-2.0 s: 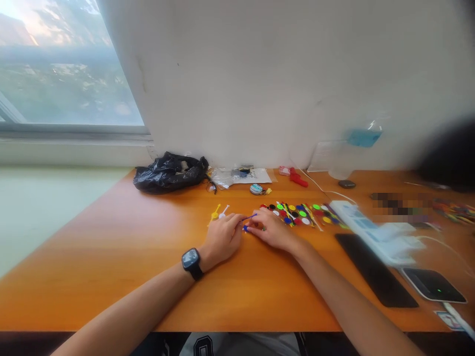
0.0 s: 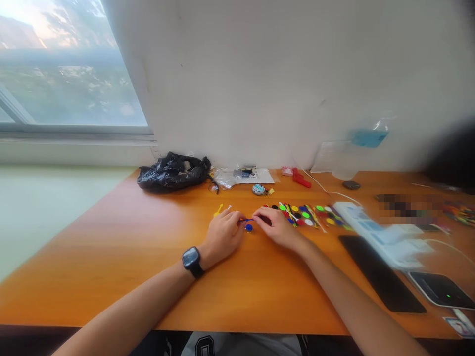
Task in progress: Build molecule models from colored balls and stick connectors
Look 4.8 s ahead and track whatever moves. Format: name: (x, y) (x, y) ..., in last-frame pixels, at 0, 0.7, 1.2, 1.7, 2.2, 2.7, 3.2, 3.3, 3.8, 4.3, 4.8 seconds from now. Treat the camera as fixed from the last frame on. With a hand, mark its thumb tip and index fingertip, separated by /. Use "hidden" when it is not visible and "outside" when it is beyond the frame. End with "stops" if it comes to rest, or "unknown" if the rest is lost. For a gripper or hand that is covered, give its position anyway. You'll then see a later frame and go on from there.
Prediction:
blue stick: (247, 220) (248, 226) (249, 226) (251, 226) stops
left hand: (244, 223)/(245, 222) (246, 230)/(248, 227) (248, 228)/(247, 231) (248, 228)/(248, 231) (249, 228)/(249, 234) (248, 228)/(251, 227) (239, 219)/(246, 216) stops
right hand: (253, 217)/(253, 223) (255, 223)/(256, 227) (255, 224)/(257, 227) (255, 224)/(258, 227) (255, 225)/(256, 228) (255, 219)/(259, 221) (253, 215)/(272, 227) (254, 213)/(271, 225) (256, 212)/(270, 223) (255, 212)/(258, 217) (255, 213)/(255, 212)

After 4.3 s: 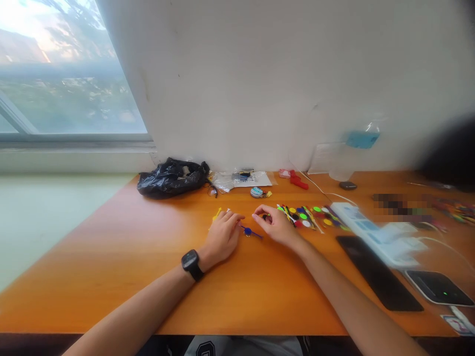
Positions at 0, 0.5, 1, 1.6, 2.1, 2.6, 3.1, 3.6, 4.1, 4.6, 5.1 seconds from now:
blue disc: (247, 231) (248, 231) (248, 232) (248, 232) (247, 231) (247, 231) (247, 230) (243, 229) (239, 227) (235, 226) (233, 225)
blue stick: (250, 232) (249, 232) (248, 232) (248, 231) (249, 233) (247, 232) (248, 236) (251, 228) (236, 216) (237, 222) (233, 225)
left hand: (239, 223)/(246, 221) (237, 223)/(245, 220) (237, 222)/(245, 220) (239, 219)/(244, 219) (239, 220)/(244, 220) (239, 220)/(244, 220) (248, 233)/(252, 232) (249, 239)/(257, 235) (241, 230)/(241, 227) (241, 228)/(242, 225) (236, 225)/(236, 225)
right hand: (253, 215)/(256, 219) (253, 215)/(253, 215) (249, 222)/(249, 225) (254, 211)/(254, 217) (254, 213)/(253, 219) (251, 220)/(243, 218) (258, 210)/(257, 221) (260, 207)/(262, 221) (263, 204)/(266, 219) (275, 197)/(274, 206) (271, 213)/(271, 217)

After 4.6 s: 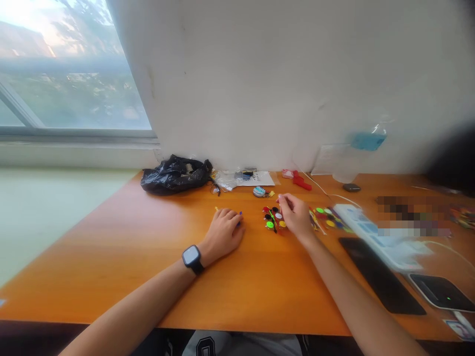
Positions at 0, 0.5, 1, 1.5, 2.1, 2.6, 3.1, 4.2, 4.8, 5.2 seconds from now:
blue disc: (237, 224) (235, 224) hidden hidden hidden hidden hidden hidden hidden (217, 223)
blue stick: (239, 221) (235, 224) hidden hidden hidden hidden hidden hidden hidden (216, 217)
red disc: (266, 210) (266, 210) (266, 210) (266, 210) (265, 209) (262, 214) (244, 223) stops
left hand: (243, 227)/(245, 224) (238, 224)/(238, 224) (233, 220)/(234, 217) (241, 226)/(242, 227) (242, 226)/(244, 227) (242, 226)/(245, 226) (241, 225)/(244, 224) (229, 224)/(235, 220) (233, 222)/(235, 202) (248, 241)/(259, 220)
right hand: (278, 196)/(277, 206) (273, 212)/(273, 216) (269, 222)/(269, 225) (269, 225)/(269, 225) (267, 217)/(268, 216) (260, 218)/(258, 214) (255, 226)/(247, 216) (277, 221)/(279, 223) stops

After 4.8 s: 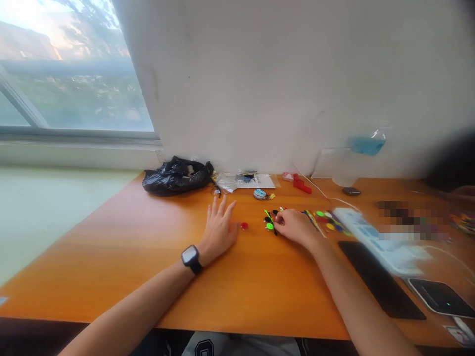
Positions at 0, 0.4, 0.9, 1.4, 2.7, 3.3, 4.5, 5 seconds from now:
red stick: hidden hidden hidden (273, 211) (253, 295) (256, 261) (251, 229) (253, 229)
left hand: (233, 224)/(236, 204) (248, 243)/(260, 223) (250, 243)/(253, 219) (247, 237)/(252, 223) (245, 227)/(245, 231) (247, 228)/(245, 238) (242, 223)/(236, 230) (249, 232)/(248, 235)
right hand: (278, 224)/(279, 227) (278, 224)/(279, 227) (277, 223)/(279, 226) (276, 213)/(278, 218) (266, 303)/(255, 285) (249, 251)/(257, 251) (253, 228)/(256, 223) (254, 227)/(257, 223)

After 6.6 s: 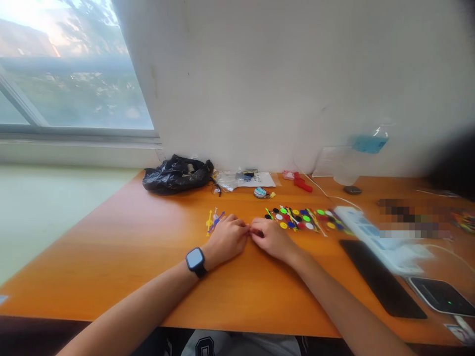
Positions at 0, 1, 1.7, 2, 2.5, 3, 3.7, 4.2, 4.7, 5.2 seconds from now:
red disc: (249, 230) (250, 230) (248, 230) (248, 229) (247, 225) (247, 222) (246, 215) (244, 216) (246, 220) (247, 227)
red stick: (250, 230) (252, 230) (250, 228) (251, 227) (249, 223) (247, 217) (247, 217) (249, 221) stops
left hand: (246, 234)/(246, 240) (245, 233)/(249, 238) (248, 232)/(247, 233) (248, 230)/(249, 233) (250, 230)/(249, 219) (252, 224)/(247, 221) (248, 220)/(244, 219) (248, 220)/(244, 219) (249, 224)/(247, 221) (250, 231)/(252, 229)
right hand: (254, 232)/(256, 240) (255, 232)/(256, 237) (254, 229)/(252, 232) (254, 229)/(252, 232) (254, 225)/(250, 227) (248, 223)/(249, 224) (255, 213)/(251, 211) (260, 208)/(255, 211) (250, 220)/(249, 222) (249, 226)/(248, 231)

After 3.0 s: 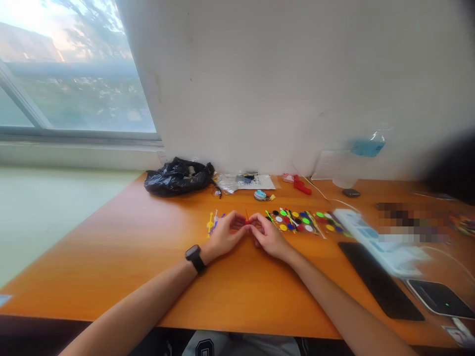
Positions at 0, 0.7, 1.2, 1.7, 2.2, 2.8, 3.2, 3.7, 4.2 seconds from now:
red disc: (247, 223) (246, 217) (244, 218) (246, 222) (247, 228) (241, 215) (245, 220) stops
left hand: (252, 226)/(247, 222) (248, 222)/(244, 220) (248, 222)/(244, 221) (249, 226)/(247, 223) (250, 233)/(252, 231) (242, 214)/(244, 216) (246, 219)/(249, 217) stops
right hand: (248, 225)/(249, 226) (254, 215)/(251, 213) (260, 210)/(255, 213) (249, 222)/(249, 224) (249, 227)/(248, 232) (256, 213)/(256, 218) (255, 216)/(252, 216) (251, 222)/(250, 217) (252, 222)/(248, 223)

